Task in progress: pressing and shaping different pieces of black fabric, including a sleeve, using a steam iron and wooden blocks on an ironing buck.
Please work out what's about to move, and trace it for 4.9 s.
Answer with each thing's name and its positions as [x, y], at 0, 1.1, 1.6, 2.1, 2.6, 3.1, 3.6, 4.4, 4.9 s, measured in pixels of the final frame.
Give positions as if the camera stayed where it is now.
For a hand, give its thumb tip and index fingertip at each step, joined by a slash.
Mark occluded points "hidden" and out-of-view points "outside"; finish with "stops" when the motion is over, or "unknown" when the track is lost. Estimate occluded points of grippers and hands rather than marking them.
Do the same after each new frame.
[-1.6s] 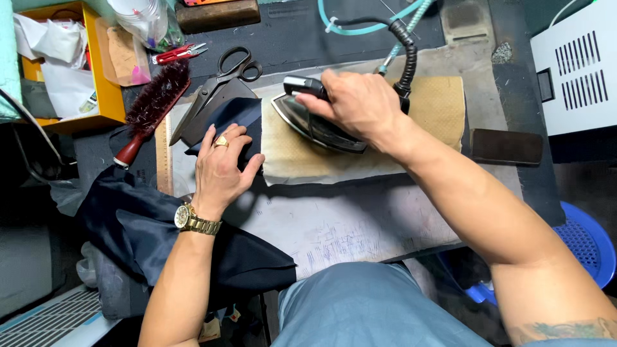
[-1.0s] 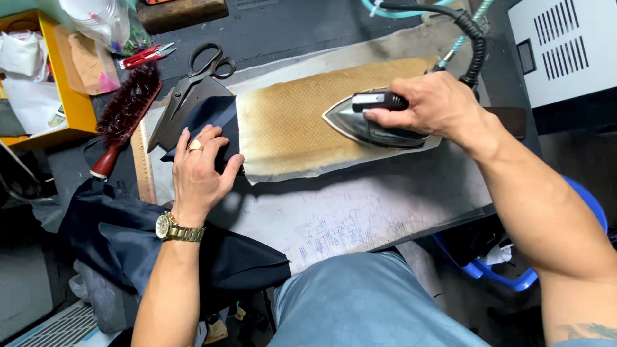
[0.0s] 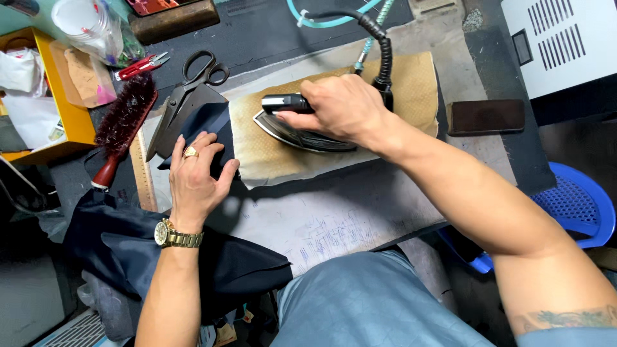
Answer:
steam iron: [313, 122] [364, 134] [334, 133] [286, 111] [376, 110] [335, 131] [289, 116] [317, 136] [319, 137]
right hand: [284, 120]/[317, 105] [358, 147]/[385, 125] [323, 143]/[345, 127] [247, 93]/[285, 81] [360, 88]/[395, 90] [319, 137]/[344, 127] [254, 105]/[286, 93] [300, 152]/[327, 130] [301, 152]/[328, 131]

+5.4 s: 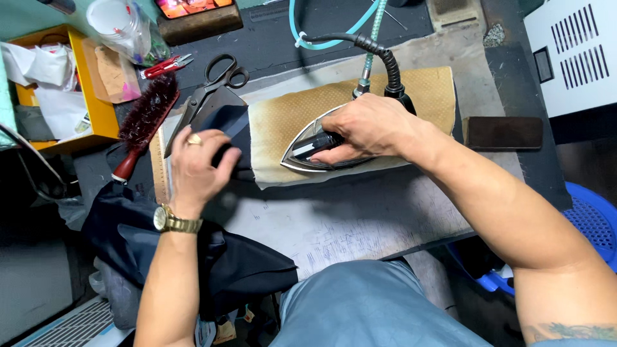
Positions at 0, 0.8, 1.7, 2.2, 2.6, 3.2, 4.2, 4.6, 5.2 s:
steam iron: [335, 143] [332, 141] [345, 137] [395, 101] [430, 116] [450, 129] [436, 80] [434, 74] [439, 77]
dark wooden block: [217, 106] [198, 121] [138, 166] [337, 136] [337, 140] [333, 142] [343, 136] stops
dark wooden block: [504, 133] [504, 133] [504, 133] [504, 133] [504, 133] [504, 133] [489, 135] [483, 136] [492, 150]
left hand: [240, 149]/[229, 141] [204, 164]/[188, 131] [152, 198]/[113, 173] [311, 166]/[317, 136] [311, 168]/[320, 138] [308, 170]/[312, 140] [473, 203]/[474, 193] [525, 173]/[540, 148] [504, 163]/[521, 144]
right hand: [316, 160]/[345, 140] [317, 158]/[345, 136] [317, 151]/[350, 131] [372, 74]/[401, 77] [409, 108]/[439, 99] [431, 147]/[451, 128] [407, 67]/[438, 48] [408, 61]/[436, 40] [414, 75]/[433, 50]

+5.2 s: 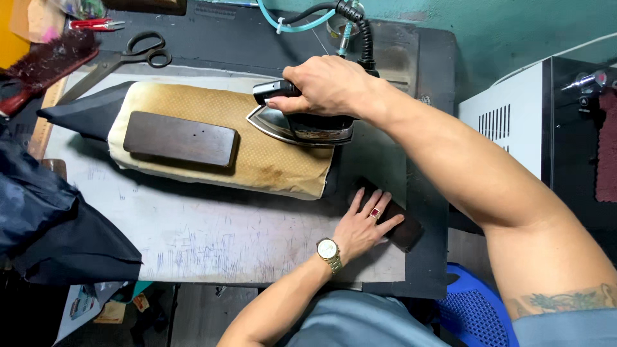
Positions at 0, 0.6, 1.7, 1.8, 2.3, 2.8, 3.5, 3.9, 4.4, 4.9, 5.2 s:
steam iron: [304, 118] [288, 164] [258, 164] [257, 155] [281, 137] [304, 145] [286, 150] [295, 124] [282, 144] [270, 164] [292, 143]
dark wooden block: [180, 140] [180, 140] [181, 142] [182, 141] [182, 143] [184, 144] [186, 143] [193, 143] stops
dark wooden block: [391, 216] [345, 252] [240, 244] stops
left hand: [386, 231]/[403, 216] [340, 274]/[352, 248] [189, 163]/[194, 139] stops
right hand: [269, 105]/[307, 90] [251, 172]/[281, 160] [249, 113]/[273, 120] [248, 105]/[273, 117] [284, 78]/[304, 92] [312, 81]/[330, 99] [273, 103]/[297, 106] [283, 77]/[313, 69] [250, 117]/[278, 120] [255, 117]/[274, 133] [290, 83]/[323, 91]

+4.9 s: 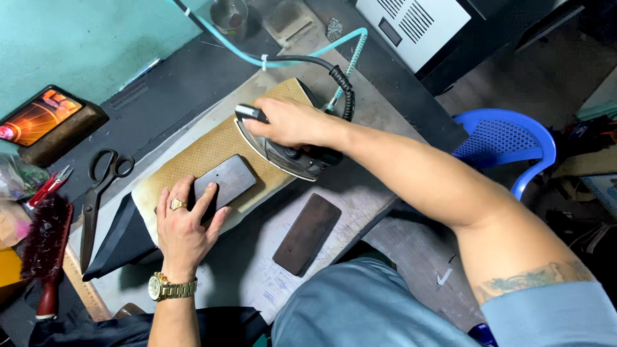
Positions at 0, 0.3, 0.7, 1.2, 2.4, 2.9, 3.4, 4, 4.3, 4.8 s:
steam iron: [284, 145] [281, 121] [292, 117] [293, 116] [316, 90] [367, 84] [361, 89] stops
dark wooden block: [216, 188] [215, 186] [216, 187] [205, 194] [205, 194] [205, 194] [205, 194] [160, 186] [246, 167] [196, 111]
dark wooden block: [307, 234] [307, 234] [307, 234] [313, 232] [255, 123] [282, 102] [295, 109] [291, 116] [291, 115] [243, 61]
left hand: [227, 207]/[214, 185] [227, 205]/[214, 185] [227, 206]/[215, 186] [304, 237]/[298, 224] [287, 127]/[253, 121] [312, 112]/[282, 102] [291, 147]/[271, 123] [183, 200]/[163, 177] [262, 183]/[256, 158] [181, 250]/[161, 275]
right hand: [246, 121]/[265, 124] [244, 80]/[267, 68] [254, 70]/[276, 70] [255, 68]/[278, 69] [275, 54]/[287, 46] [343, 59]/[351, 70] [337, 71]/[344, 49] [274, 120]/[269, 111] [272, 120]/[269, 111] [315, 100]/[310, 109]

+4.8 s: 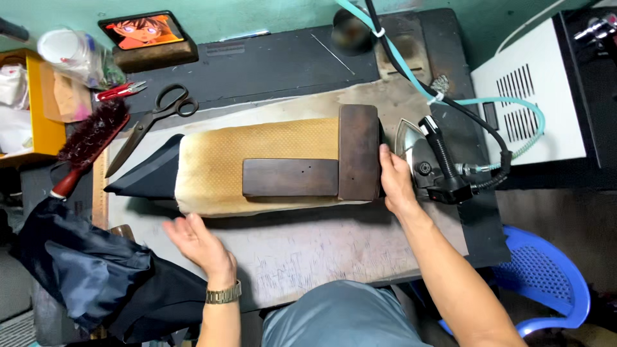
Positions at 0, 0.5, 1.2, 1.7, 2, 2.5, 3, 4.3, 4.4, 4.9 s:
ironing buck with tan press cloth: [278, 166] [274, 106] [266, 109] stops
black sleeve with white interfacing: [101, 275] [101, 275] [113, 283] [93, 299] [110, 280] [60, 319] outside [343, 248] [333, 257] [291, 248]
left hand: [195, 215]/[167, 225] [197, 137]/[185, 138] outside outside/[201, 331] [58, 315]/[32, 324] [123, 341]/[122, 324] outside [294, 235]/[281, 224] [272, 256]/[262, 252] [290, 224]/[292, 215]
right hand: [385, 146]/[375, 150] [378, 83]/[371, 93] [430, 182]/[440, 165] [386, 215]/[394, 199] [217, 278]/[227, 257] [158, 279]/[149, 252] [155, 300]/[141, 297] [404, 231]/[397, 226] [391, 232]/[384, 229] [329, 238]/[331, 224]

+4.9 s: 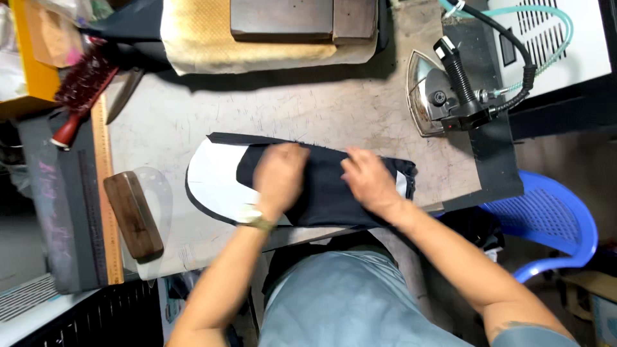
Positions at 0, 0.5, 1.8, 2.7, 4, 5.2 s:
red thread snips: hidden hidden hidden hidden [67, 18] [269, 151]
left hand: [303, 159]/[304, 149] [322, 177]/[322, 155] [281, 167]/[279, 171] [288, 163]/[286, 150] [78, 30]/[83, 31] [272, 164]/[271, 145]
right hand: [342, 174]/[343, 160] [320, 185]/[322, 165] [306, 166]/[305, 165] [316, 146]/[315, 146] [297, 145]/[297, 148] [303, 143]/[300, 142]

